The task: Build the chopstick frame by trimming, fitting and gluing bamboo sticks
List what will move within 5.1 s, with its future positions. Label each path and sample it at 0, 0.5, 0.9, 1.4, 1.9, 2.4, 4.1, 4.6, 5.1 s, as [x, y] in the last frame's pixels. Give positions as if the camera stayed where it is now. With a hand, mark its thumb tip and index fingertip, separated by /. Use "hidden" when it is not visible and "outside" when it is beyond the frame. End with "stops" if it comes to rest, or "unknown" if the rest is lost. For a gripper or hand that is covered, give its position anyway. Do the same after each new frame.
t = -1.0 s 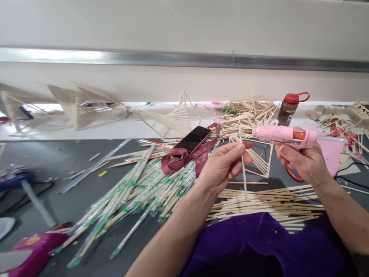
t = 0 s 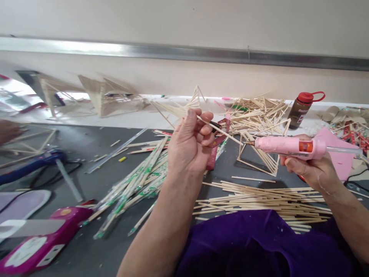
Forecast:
pink hot glue gun: [294, 148] [291, 149] [290, 149] [291, 149] [290, 150] [297, 136] [354, 146] [357, 154] [361, 161]
single bamboo stick: [220, 130] [219, 131] [219, 130] [219, 130] [218, 130] [210, 128] hidden hidden [242, 143]
left hand: [196, 105]/[199, 113] [195, 105]/[199, 113] [196, 105]/[199, 113] [196, 105]/[200, 113] [196, 105]/[198, 113] [182, 106]/[189, 110] unknown
right hand: [284, 160]/[279, 157] [281, 162]/[276, 153] [280, 163]/[278, 155] [280, 163]/[281, 156] [281, 163]/[282, 156] [288, 145]/[284, 154] [354, 146]/[349, 147] [355, 154]/[353, 157] [352, 160]/[365, 166]

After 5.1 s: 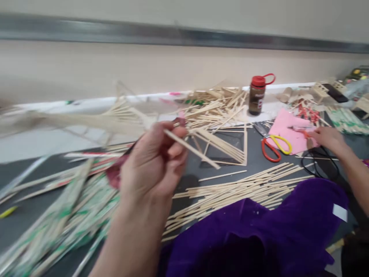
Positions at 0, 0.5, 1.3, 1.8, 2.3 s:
single bamboo stick: [187, 146] [203, 153] [179, 140] [210, 134] [207, 138]
bamboo stick frame with fanned slats: [222, 146] [222, 146] [222, 146] [215, 141] [211, 142]
left hand: [160, 127]/[167, 128] [196, 135]/[205, 139] [176, 144]/[165, 131] [194, 148]/[183, 133] [195, 145]/[185, 134]
right hand: [304, 133]/[313, 137] [230, 153]/[228, 156] [235, 132]/[235, 136] [232, 141]/[232, 146] [232, 147]/[228, 151]

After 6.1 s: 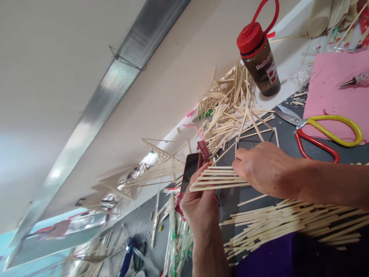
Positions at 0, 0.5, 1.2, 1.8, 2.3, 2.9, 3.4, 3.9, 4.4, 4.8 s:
bamboo stick frame with fanned slats: [229, 171] [229, 171] [229, 171] [229, 172] [237, 179] [244, 168] stops
right hand: [250, 172]/[246, 178] [248, 170]/[246, 174] [249, 170]/[247, 176] [248, 171]/[246, 175] [237, 153]/[240, 160] [291, 163]/[285, 162] [284, 166]/[280, 170] [282, 166]/[280, 171] [280, 166]/[282, 172] [280, 166]/[285, 173]

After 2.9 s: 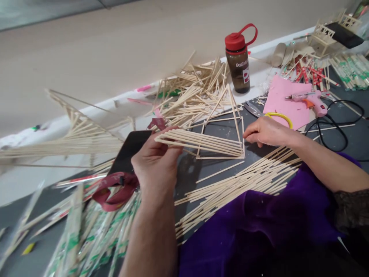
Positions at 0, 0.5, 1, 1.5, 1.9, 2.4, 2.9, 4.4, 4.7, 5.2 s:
right hand: [249, 140]/[245, 142] [244, 145]/[241, 149] [242, 145]/[240, 150] [241, 145]/[242, 150] [241, 145]/[244, 150] stops

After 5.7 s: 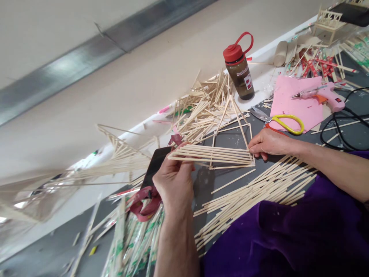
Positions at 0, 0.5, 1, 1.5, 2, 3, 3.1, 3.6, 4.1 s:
bamboo stick frame with fanned slats: [220, 151] [220, 151] [220, 151] [220, 152] [221, 152] [221, 150] [222, 150] [221, 151] [215, 159]
left hand: [193, 153]/[191, 146] [193, 154]/[190, 146] [193, 153]/[191, 147] [193, 155]/[191, 147] [193, 154]/[192, 147] [197, 153]/[190, 143] [196, 153]/[190, 143] [196, 153]/[190, 144] [187, 156]/[177, 147]
right hand: [251, 153]/[255, 158] [251, 153]/[254, 158] [251, 153]/[254, 158] [252, 153]/[253, 158] [252, 152]/[253, 158] [257, 153]/[257, 159] [256, 151]/[256, 158] [257, 153]/[255, 159] [254, 163]/[250, 170]

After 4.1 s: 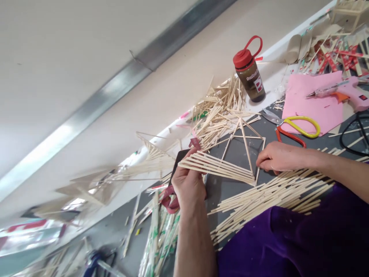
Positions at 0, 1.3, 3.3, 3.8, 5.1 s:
bamboo stick frame with fanned slats: [228, 162] [226, 162] [228, 152] [234, 148] [238, 145]
left hand: [204, 159]/[196, 151] [205, 157]/[196, 149] [209, 139]/[210, 135] [205, 133]/[209, 132] [229, 136]/[228, 134]
right hand: [266, 167]/[262, 173] [258, 173]/[255, 177] [245, 172]/[246, 180] [245, 184]/[238, 174] [341, 94]/[336, 103]

